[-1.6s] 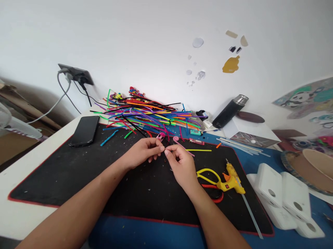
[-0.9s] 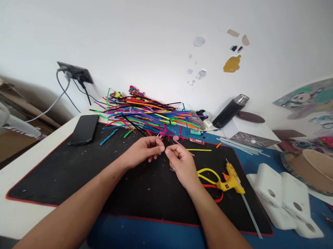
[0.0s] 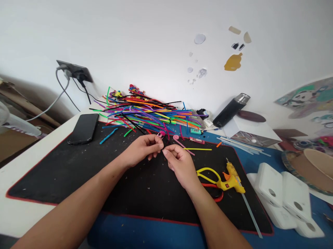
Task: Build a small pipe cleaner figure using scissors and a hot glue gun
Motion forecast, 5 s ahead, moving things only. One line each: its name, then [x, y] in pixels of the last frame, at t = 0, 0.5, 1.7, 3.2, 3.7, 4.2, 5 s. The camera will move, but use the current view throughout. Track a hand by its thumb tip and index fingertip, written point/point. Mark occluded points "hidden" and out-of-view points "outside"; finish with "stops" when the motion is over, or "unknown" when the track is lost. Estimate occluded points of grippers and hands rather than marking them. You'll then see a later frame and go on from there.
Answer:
left hand: [166, 145]/[161, 148] [164, 147]/[167, 144] [164, 150]/[165, 149] [165, 150]/[167, 148] [163, 147]/[166, 147] [164, 147]/[164, 149] [163, 146]/[160, 149]

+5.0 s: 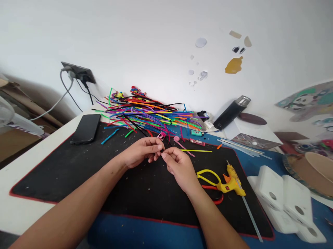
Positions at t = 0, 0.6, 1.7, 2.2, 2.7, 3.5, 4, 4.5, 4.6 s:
right hand: [162, 153]/[164, 158] [162, 153]/[164, 157] [164, 155]/[164, 153] [165, 154]/[164, 153] [165, 153]/[165, 153] [166, 154]/[165, 154] [168, 148]/[169, 151] stops

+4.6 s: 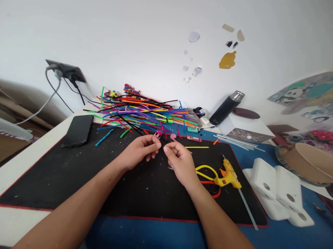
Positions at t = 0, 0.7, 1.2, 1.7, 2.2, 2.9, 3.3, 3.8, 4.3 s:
right hand: [164, 147]/[165, 151] [165, 146]/[166, 151] [166, 145]/[167, 150] [167, 144]/[167, 149] [165, 145]/[164, 149] [164, 158]/[162, 158] [179, 166]/[178, 170] [229, 161]/[225, 172] [214, 184]/[213, 178]

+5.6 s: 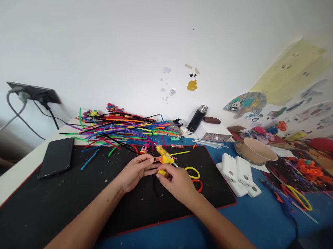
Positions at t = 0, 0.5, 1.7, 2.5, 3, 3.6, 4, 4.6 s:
small black pipe cleaner piece: [152, 158] [151, 156] [147, 156] [149, 153] [145, 149] stops
yellow hot glue gun: [165, 158] [166, 157] [164, 151] [176, 144] [170, 145] [167, 154] stops
left hand: [155, 159]/[153, 161] [152, 157]/[151, 158] [147, 156]/[147, 158] [150, 152]/[150, 156] [147, 147]/[144, 152] [145, 148]/[143, 152] stops
right hand: [158, 175]/[156, 172] [159, 170]/[156, 172] [161, 159]/[166, 167] [172, 151]/[168, 157] [168, 147]/[162, 151] [163, 157]/[165, 171] [162, 158]/[167, 174] [162, 159]/[167, 175]

